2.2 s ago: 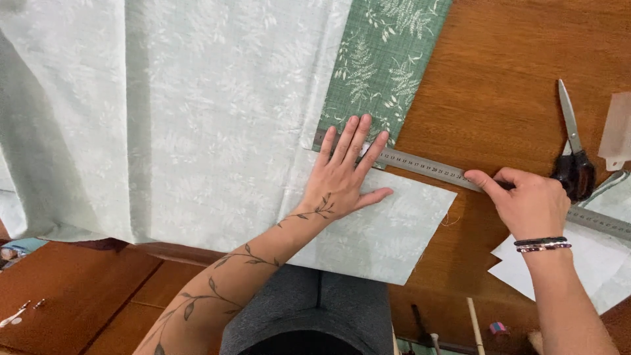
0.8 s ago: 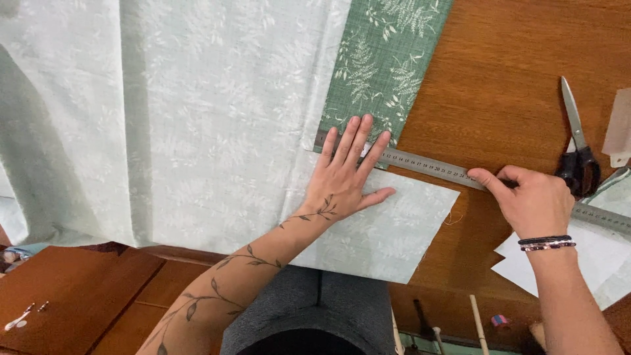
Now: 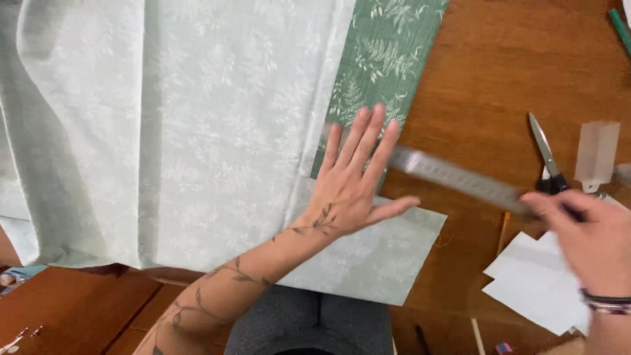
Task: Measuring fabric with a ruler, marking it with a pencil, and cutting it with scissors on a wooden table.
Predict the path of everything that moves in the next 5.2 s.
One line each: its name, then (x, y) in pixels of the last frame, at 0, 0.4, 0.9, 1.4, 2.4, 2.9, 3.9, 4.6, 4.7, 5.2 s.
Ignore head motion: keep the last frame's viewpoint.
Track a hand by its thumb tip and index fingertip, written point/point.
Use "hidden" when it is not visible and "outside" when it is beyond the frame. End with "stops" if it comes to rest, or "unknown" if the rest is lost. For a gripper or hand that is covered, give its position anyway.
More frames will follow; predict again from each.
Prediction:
long steel ruler: (508, 195) (602, 32) (562, 34) (562, 32) (565, 34) (563, 33) (565, 9) outside outside (562, 18)
green fern-print fabric: (227, 153) (227, 153) (227, 153) (227, 153) (227, 153) (227, 153) (227, 153) (227, 153) (227, 153) (208, 135)
left hand: (423, 200)/(395, 124) (461, 56)/outside (457, 47)/outside (455, 45)/outside (457, 47)/outside (457, 45)/outside outside (309, 104)/(317, 98) (314, 99)/(322, 93) (347, 94)/(342, 93)

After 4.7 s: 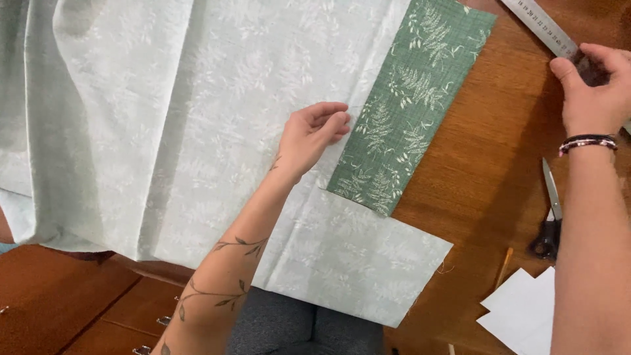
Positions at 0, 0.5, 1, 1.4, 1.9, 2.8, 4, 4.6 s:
long steel ruler: (574, 54) (576, 67) stops
left hand: (343, 114)/(348, 109) (372, 113)/(366, 111) (387, 108)/(377, 102) (388, 103)/(389, 97) (348, 95)/(351, 98) (329, 165)/(326, 129) (321, 176)/(319, 148) (328, 180)/(331, 180)
right hand: (555, 59)/(580, 47) (493, 99)/(510, 83) (454, 136)/(464, 124) (453, 135)/(462, 125) (454, 137)/(461, 126) (355, 179)/(365, 149) (354, 180)/(368, 150) (386, 191)/(372, 177)

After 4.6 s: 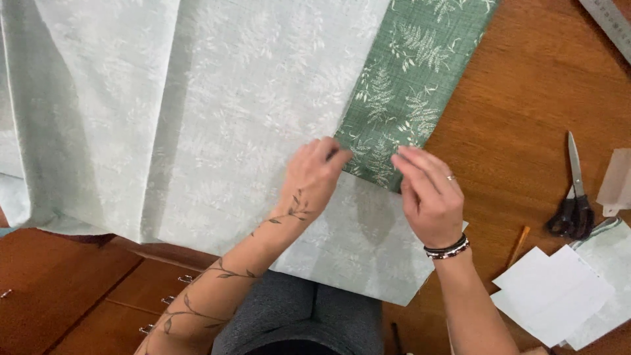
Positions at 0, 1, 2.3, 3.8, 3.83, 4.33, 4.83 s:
green fern-print fabric: (240, 120) (247, 113) (247, 105) (250, 93) (252, 95) (242, 115) (247, 103)
left hand: (341, 160)/(345, 160) (377, 232)/(380, 177) (428, 14)/outside (410, 89)/(439, 42) (415, 101)/(437, 55) (415, 166)/(419, 128) (416, 166)/(422, 126)
right hand: (407, 171)/(392, 156) (365, 173)/(344, 122) (417, 41)/outside (420, 38)/outside (419, 40)/outside (413, 48)/outside (416, 45)/outside

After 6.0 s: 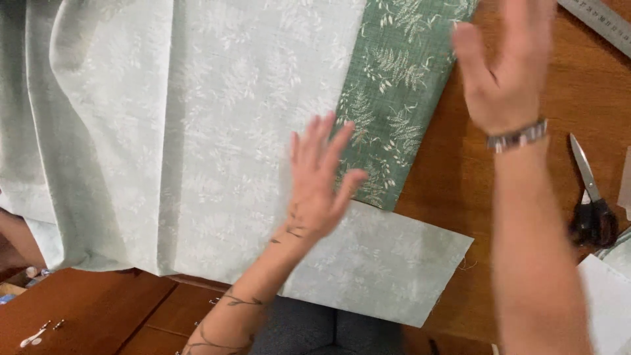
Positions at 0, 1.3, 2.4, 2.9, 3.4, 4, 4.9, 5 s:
long steel ruler: (603, 22) outside (579, 24) (584, 24) (586, 22) (583, 20) (579, 21) (578, 22)
left hand: (364, 172)/(351, 126) (420, 113)/(429, 96) (452, 48)/outside (450, 49)/outside (452, 50)/(458, 3) stops

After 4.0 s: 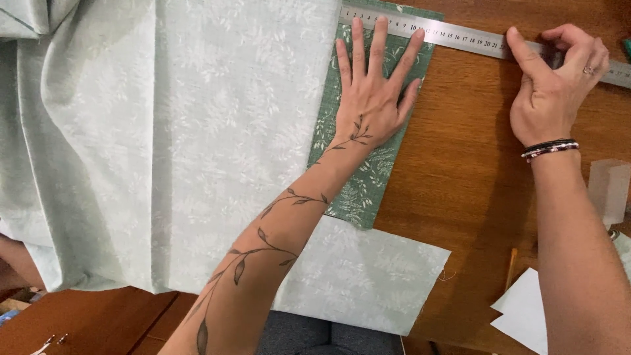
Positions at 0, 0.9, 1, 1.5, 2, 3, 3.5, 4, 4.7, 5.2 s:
long steel ruler: (532, 52) (529, 54) (528, 55) (534, 51) (536, 43) (545, 46) (555, 52) (487, 220) (463, 273) (478, 252)
left hand: (420, 77)/(420, 35) (419, 75)/(420, 33) (420, 75)/(420, 33) (421, 76)/(421, 34) (417, 78)/(421, 32) (417, 77)/(421, 32) (399, 109)/(394, 60) (333, 261)/(338, 234) (352, 276)/(364, 272) (386, 295)/(385, 290)
right hand: (541, 55)/(506, 31) (539, 58)/(507, 32) (539, 56)/(506, 32) (539, 58)/(509, 34) (537, 59)/(511, 33) (512, 54)/(514, 34) (556, 47)/(527, 30) (455, 196)/(440, 186) (447, 260)/(421, 247) (446, 237)/(423, 223)

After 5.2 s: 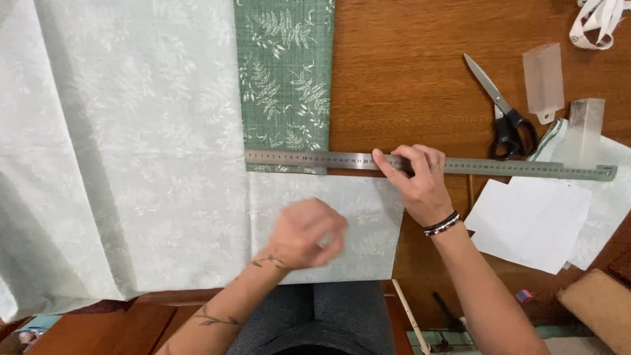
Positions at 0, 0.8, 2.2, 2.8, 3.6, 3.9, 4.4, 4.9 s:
long steel ruler: (429, 165) (414, 150) (413, 161) (410, 161) (406, 164) (397, 165) (385, 170) (378, 165)
orange pencil: (468, 188) (468, 188) (468, 188) (468, 188) (468, 188) (468, 188) (374, 165) (248, 120)
left hand: (347, 230)/(346, 226) (458, 275)/(452, 243) unknown
right hand: (399, 162)/(374, 154) (406, 144)/(381, 139) (396, 163)/(378, 150) (405, 164)/(379, 149) (406, 166)/(385, 149) (427, 201)/(463, 188) (336, 177)/(342, 168) (226, 148)/(226, 142)

